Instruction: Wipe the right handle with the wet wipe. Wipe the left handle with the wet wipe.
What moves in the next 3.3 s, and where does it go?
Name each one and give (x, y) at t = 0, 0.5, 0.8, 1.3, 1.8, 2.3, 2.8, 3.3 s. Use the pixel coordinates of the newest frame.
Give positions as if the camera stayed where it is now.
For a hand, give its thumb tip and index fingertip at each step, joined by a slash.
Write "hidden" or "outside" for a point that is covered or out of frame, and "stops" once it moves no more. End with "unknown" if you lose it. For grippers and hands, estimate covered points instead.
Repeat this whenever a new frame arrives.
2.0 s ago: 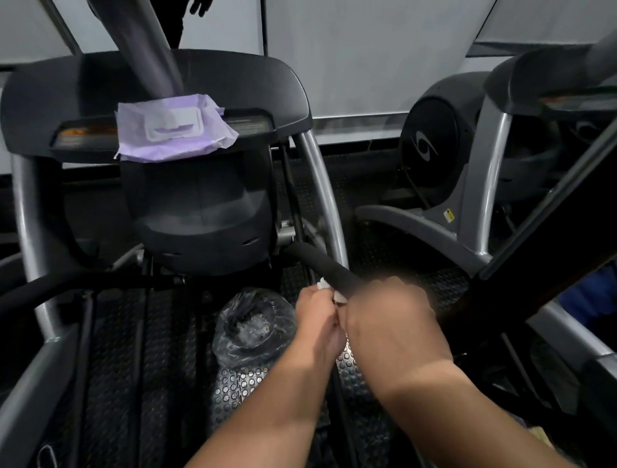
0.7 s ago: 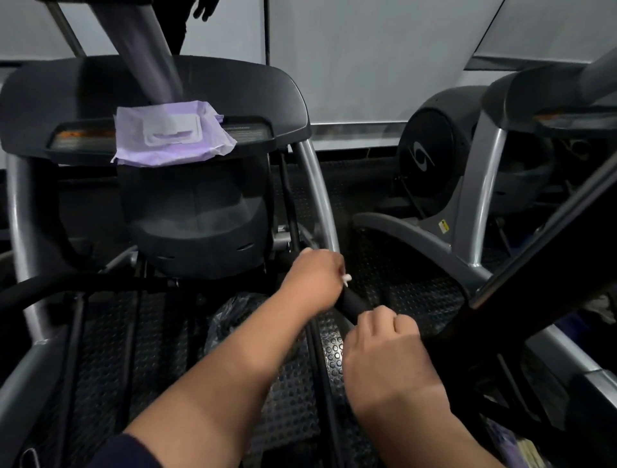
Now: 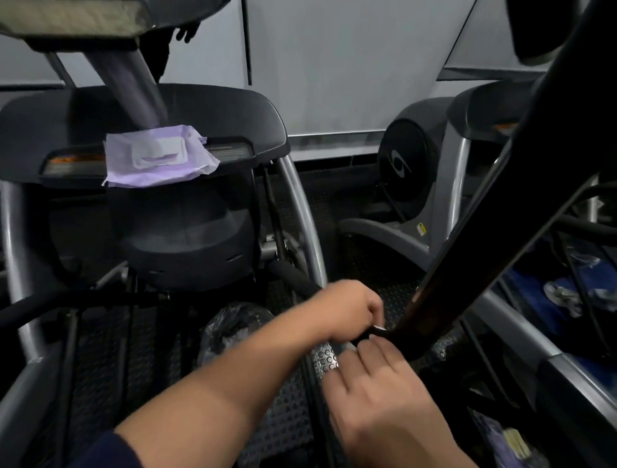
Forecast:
crumpled white wet wipe: (379, 328) (353, 312) (206, 265) hidden hidden hidden hidden hidden
left hand: (359, 315)/(375, 329) (327, 315)/(355, 315) (195, 263)/(200, 245) unknown
right hand: (345, 373)/(348, 382) (333, 392)/(324, 359) (206, 300)/(178, 235) unknown

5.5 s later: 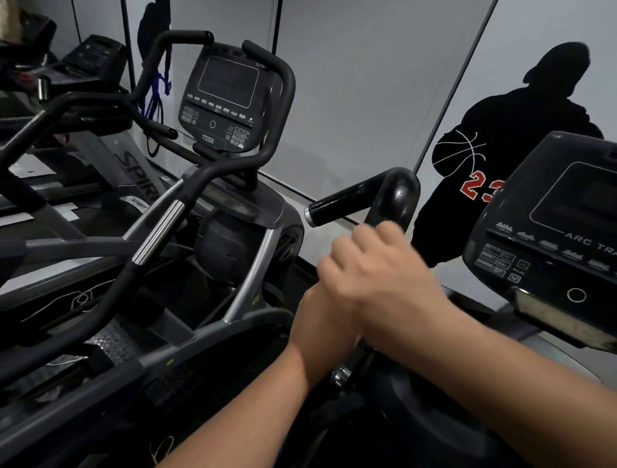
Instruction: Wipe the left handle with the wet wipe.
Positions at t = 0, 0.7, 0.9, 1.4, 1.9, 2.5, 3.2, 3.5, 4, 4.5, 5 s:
crumpled white wet wipe: hidden (347, 311) (362, 305) (381, 302) (375, 313) (365, 306) (361, 245) (339, 249) (330, 258) (348, 267) (367, 293)
left hand: (364, 305)/(362, 270) (368, 319)/(345, 314) (372, 326)/(345, 312) (361, 328)/(339, 318) (348, 343)/(330, 332) (350, 349)/(325, 340) (342, 353)/(320, 342) (343, 355)/(321, 342) (344, 355)/(321, 344) (370, 334)/(334, 307) (374, 324)/(344, 305)
right hand: (357, 264)/(351, 271) (367, 312)/(359, 303) (369, 314)/(366, 301) (373, 297)/(376, 302) (361, 311)/(363, 317) (359, 302)/(359, 307) (379, 251)/(375, 255) (358, 248)/(357, 256) (354, 261)/(354, 263) (365, 258)/(372, 272) (365, 301)/(365, 301)

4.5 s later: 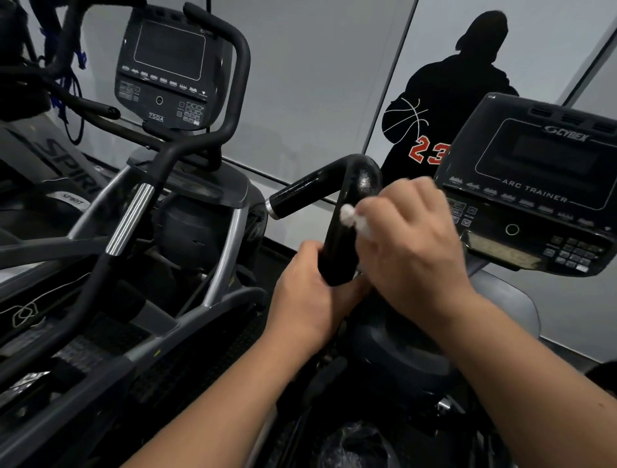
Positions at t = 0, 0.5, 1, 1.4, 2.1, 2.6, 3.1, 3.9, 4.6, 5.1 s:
crumpled white wet wipe: (353, 218) (368, 240) (380, 206) (364, 218) (371, 219) (382, 226) (369, 252) (381, 236) (393, 220) (382, 189)
left hand: (374, 273)/(338, 258) (374, 265)/(345, 256) (368, 271)/(342, 259) (372, 271)/(338, 265) (371, 276)/(340, 267) (355, 281)/(335, 274) (362, 276)/(337, 268) (361, 276)/(335, 269) (363, 273)/(334, 269) (368, 272)/(337, 268)
right hand: (368, 208)/(373, 219) (367, 247)/(368, 246) (375, 203)/(377, 217) (368, 225)/(364, 219) (369, 233)/(365, 225) (382, 223)/(384, 218) (354, 240)/(360, 229) (338, 252)/(331, 242) (375, 219)/(379, 217) (371, 195)/(368, 187)

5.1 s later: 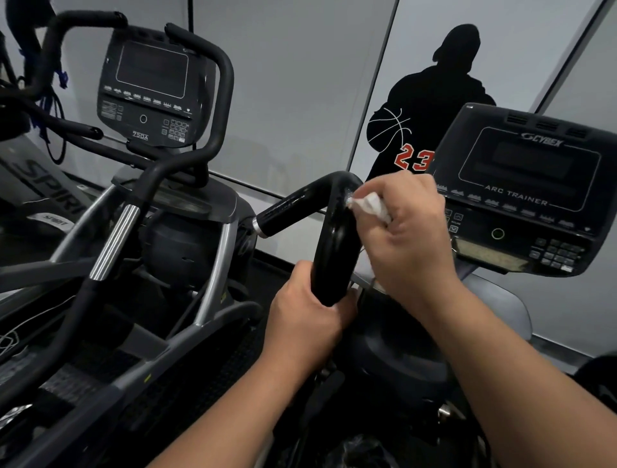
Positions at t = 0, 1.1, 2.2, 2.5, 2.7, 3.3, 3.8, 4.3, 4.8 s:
crumpled white wet wipe: (369, 205) (332, 186) (367, 196) (376, 192) (380, 195) (365, 213) (329, 245) (322, 253) (353, 200)
left hand: (360, 287)/(329, 284) (373, 245)/(341, 243) (373, 251)/(339, 248) (373, 253)/(338, 250) (373, 254)/(339, 251) (377, 250)/(341, 246) (357, 246)/(340, 246) (358, 249)/(339, 249) (374, 251)/(340, 248)
right hand: (359, 210)/(356, 203) (330, 176)/(336, 184) (357, 201)/(357, 201) (364, 195)/(366, 201) (367, 199)/(368, 204) (357, 214)/(356, 211) (342, 237)/(337, 238) (333, 230)/(335, 232) (353, 198)/(353, 198)

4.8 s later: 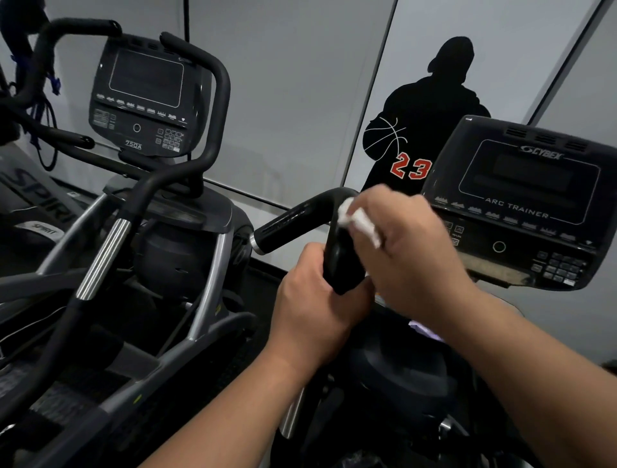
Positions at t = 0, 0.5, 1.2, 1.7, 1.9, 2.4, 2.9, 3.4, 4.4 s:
crumpled white wet wipe: (358, 220) (375, 213) (391, 206) (391, 201) (388, 202) (387, 192) (371, 167) (335, 167) (355, 164)
left hand: (380, 273)/(343, 270) (378, 277)/(345, 270) (379, 274)/(348, 270) (376, 274)/(349, 268) (379, 272)/(352, 264) (383, 266)/(356, 262) (383, 271)/(353, 258) (381, 274)/(349, 257) (380, 274)/(349, 264)
right hand: (358, 219)/(357, 219) (370, 208)/(372, 215) (376, 204)/(379, 217) (372, 193)/(380, 205) (374, 199)/(381, 205) (371, 189)/(384, 202) (353, 172)/(369, 188) (334, 174)/(345, 183) (339, 177)/(363, 184)

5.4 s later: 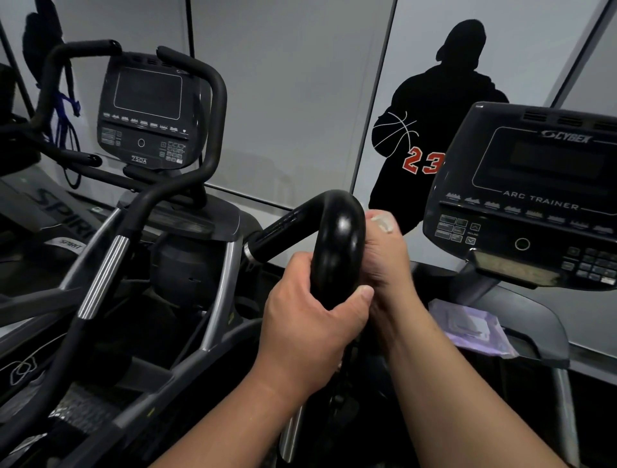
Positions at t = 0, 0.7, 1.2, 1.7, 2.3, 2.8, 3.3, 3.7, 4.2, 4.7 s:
crumpled white wet wipe: (383, 223) (387, 231) (369, 187) (336, 178) (313, 201) (342, 184) (312, 193) (315, 200) (308, 202) (291, 211)
left hand: (373, 292)/(342, 271) (373, 291)/(345, 271) (373, 294)/(340, 272) (372, 292)/(338, 274) (376, 287)/(336, 282) (322, 199)/(350, 178) (299, 203)/(303, 202) (306, 215)/(306, 218) (297, 209)/(300, 211) (277, 206)/(283, 207)
right hand: (345, 214)/(356, 217) (349, 228)/(361, 222) (360, 198)/(354, 193) (351, 178)/(321, 187) (321, 182)/(318, 199) (338, 185)/(341, 179) (331, 203)/(335, 201) (333, 207)/(336, 204) (333, 212)/(335, 207) (331, 214)/(332, 209)

